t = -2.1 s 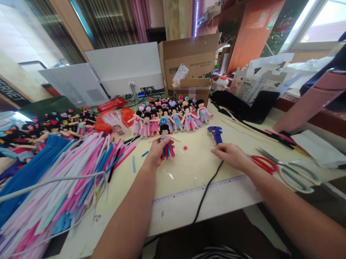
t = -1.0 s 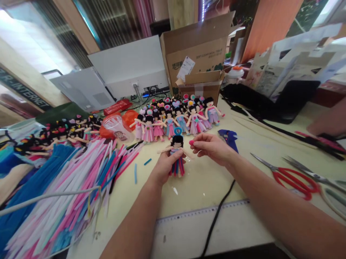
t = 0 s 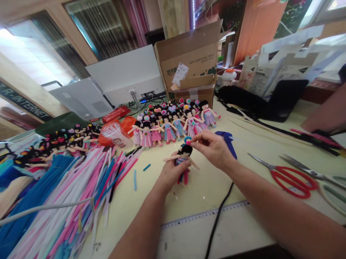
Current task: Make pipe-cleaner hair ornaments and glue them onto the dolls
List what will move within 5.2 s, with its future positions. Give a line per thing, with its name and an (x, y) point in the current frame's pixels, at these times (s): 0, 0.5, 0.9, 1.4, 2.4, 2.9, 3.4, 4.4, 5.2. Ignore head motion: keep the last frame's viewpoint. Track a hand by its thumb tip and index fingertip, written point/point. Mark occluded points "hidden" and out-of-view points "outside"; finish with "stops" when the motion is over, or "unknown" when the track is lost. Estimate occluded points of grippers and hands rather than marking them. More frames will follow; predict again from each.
right hand: (190, 143)/(191, 144) (190, 141)/(197, 143) (192, 139)/(197, 140) (191, 141)/(192, 139) (192, 140)/(190, 138) (191, 142)/(190, 140) (193, 138)/(190, 137) stops

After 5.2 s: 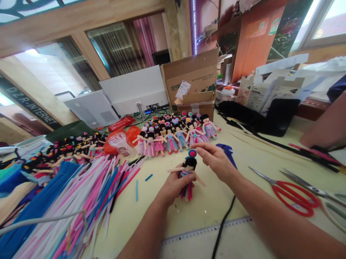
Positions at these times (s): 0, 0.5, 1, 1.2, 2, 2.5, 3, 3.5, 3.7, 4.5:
pipe-cleaner doll with blue and hot-pink striped skirt: (187, 174) (187, 176) (188, 176) (188, 175) (173, 164) (171, 163) (176, 163) (175, 162) (177, 162) (178, 160)
small hot-pink pipe-cleaner coil: (192, 153) (193, 154) (193, 155) (194, 155) (166, 145) (162, 144) (167, 144) (168, 143) (169, 143) (172, 142)
left hand: (196, 175)/(192, 172) (197, 176)/(194, 173) (197, 177)/(194, 171) (196, 176)/(193, 172) (177, 165)/(176, 161) (174, 164)/(172, 158) (178, 167)/(175, 158) stops
right hand: (195, 150)/(191, 149) (193, 154)/(191, 152) (193, 154)/(192, 152) (195, 151)/(192, 149) (190, 155)/(189, 157) (184, 164)/(184, 165) (180, 177)/(180, 172) (180, 173)/(178, 168) (180, 174)/(179, 169) (182, 170)/(179, 164)

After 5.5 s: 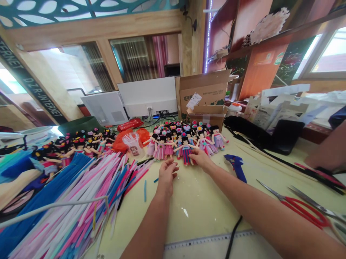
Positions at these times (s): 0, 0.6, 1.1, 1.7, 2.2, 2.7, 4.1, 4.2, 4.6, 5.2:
pipe-cleaner doll with blue and hot-pink striped skirt: (186, 150) (186, 148) (186, 149) (187, 149) (182, 159) (183, 160) (199, 169) (201, 166) (205, 160) (206, 162)
small hot-pink pipe-cleaner coil: (184, 135) (184, 134) (185, 134) (186, 135) (175, 141) (176, 143) (203, 148) (206, 146) (211, 141) (211, 142)
left hand: (177, 163)/(174, 160) (178, 164)/(176, 161) (178, 165)/(176, 162) (184, 157)/(182, 157) (185, 156)/(183, 155) (184, 157)/(184, 156) (202, 170)/(194, 163) (198, 167)/(192, 164) (200, 176)/(195, 175) (196, 177)/(195, 175)
right hand: (188, 155)/(187, 154) (190, 155)/(188, 155) (194, 161)/(191, 160) (190, 158)/(191, 160) (196, 168)/(193, 165) (195, 170)/(196, 173) (198, 165)/(196, 165) (200, 162)/(197, 161) (204, 158)/(202, 157) (204, 158)/(202, 158)

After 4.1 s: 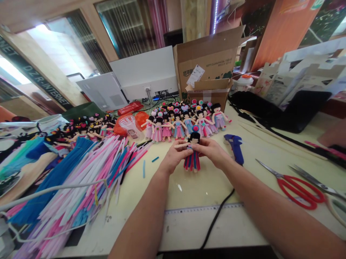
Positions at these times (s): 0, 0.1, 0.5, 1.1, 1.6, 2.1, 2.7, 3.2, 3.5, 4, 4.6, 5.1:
pipe-cleaner doll with blue and hot-pink striped skirt: (192, 150) (194, 146) (200, 141) stops
small hot-pink pipe-cleaner coil: (196, 129) (199, 126) (205, 121) stops
left hand: (194, 151)/(188, 144) (191, 148)/(186, 145) (193, 156)/(189, 155) (189, 157)/(189, 155) (194, 156)/(192, 156) (193, 156)/(191, 155) (193, 156)/(188, 153) (191, 153)/(186, 153) (195, 153)/(190, 155) (192, 155)/(188, 157) (194, 155)/(190, 162) (193, 156)/(188, 158)
right hand: (191, 146)/(191, 146) (193, 143)/(192, 142) (198, 138)/(197, 138) stops

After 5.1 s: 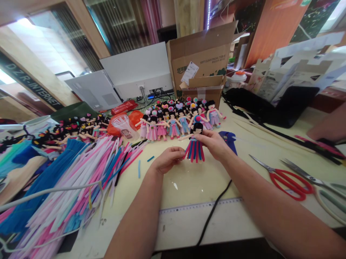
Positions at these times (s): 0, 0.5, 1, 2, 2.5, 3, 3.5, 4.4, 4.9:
pipe-cleaner doll with blue and hot-pink striped skirt: (196, 140) (197, 140) (198, 139) (173, 139) stops
small hot-pink pipe-cleaner coil: (198, 119) (199, 119) (200, 117) (162, 121) (162, 121) (162, 121) (159, 121) (162, 120) (165, 120)
left hand: (188, 154)/(183, 157) (188, 153)/(183, 157) (185, 148)/(183, 152) (171, 138)/(173, 136) (171, 138)/(172, 136) (171, 138)/(171, 136) (168, 138)/(169, 136) (171, 139)/(171, 135) (172, 139)/(171, 136)
right hand: (193, 136)/(192, 136) (195, 136)/(193, 135) (195, 134)/(193, 134) (187, 148)/(187, 147) (187, 151)/(186, 149) (189, 146)/(189, 150) (187, 147)/(189, 150) (188, 149)/(189, 151) (189, 148)/(191, 151)

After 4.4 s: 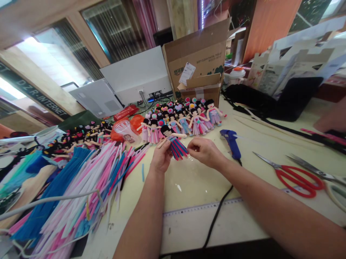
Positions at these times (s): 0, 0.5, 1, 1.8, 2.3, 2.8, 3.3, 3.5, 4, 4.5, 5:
pipe-cleaner doll with blue and hot-pink striped skirt: (173, 140) (174, 141) (179, 143) (185, 148) (185, 149) (186, 150) (185, 150) (184, 148) (180, 133) (178, 130) (178, 129)
small hot-pink pipe-cleaner coil: (161, 123) (164, 123) (174, 124) (180, 127) (177, 129) (175, 132) (176, 132) (177, 131) (175, 117) stops
left hand: (171, 141)/(171, 137) (173, 141)/(172, 138) (179, 144)/(175, 143) (185, 147)/(183, 144) (185, 147)/(184, 148) (189, 150)/(185, 149) (187, 150)/(183, 150) (186, 150)/(181, 145) (166, 141)/(166, 143) (160, 141)/(162, 142) (148, 135)/(155, 139)
right hand: (189, 150)/(190, 152) (190, 149)/(192, 152) (197, 136)/(190, 136) (186, 147)/(187, 145) (187, 151)/(186, 145) (186, 151)/(188, 147) (185, 149)/(186, 147) (185, 148)/(185, 145) (181, 130)/(183, 130) (181, 128)/(182, 126) (194, 146)/(193, 144)

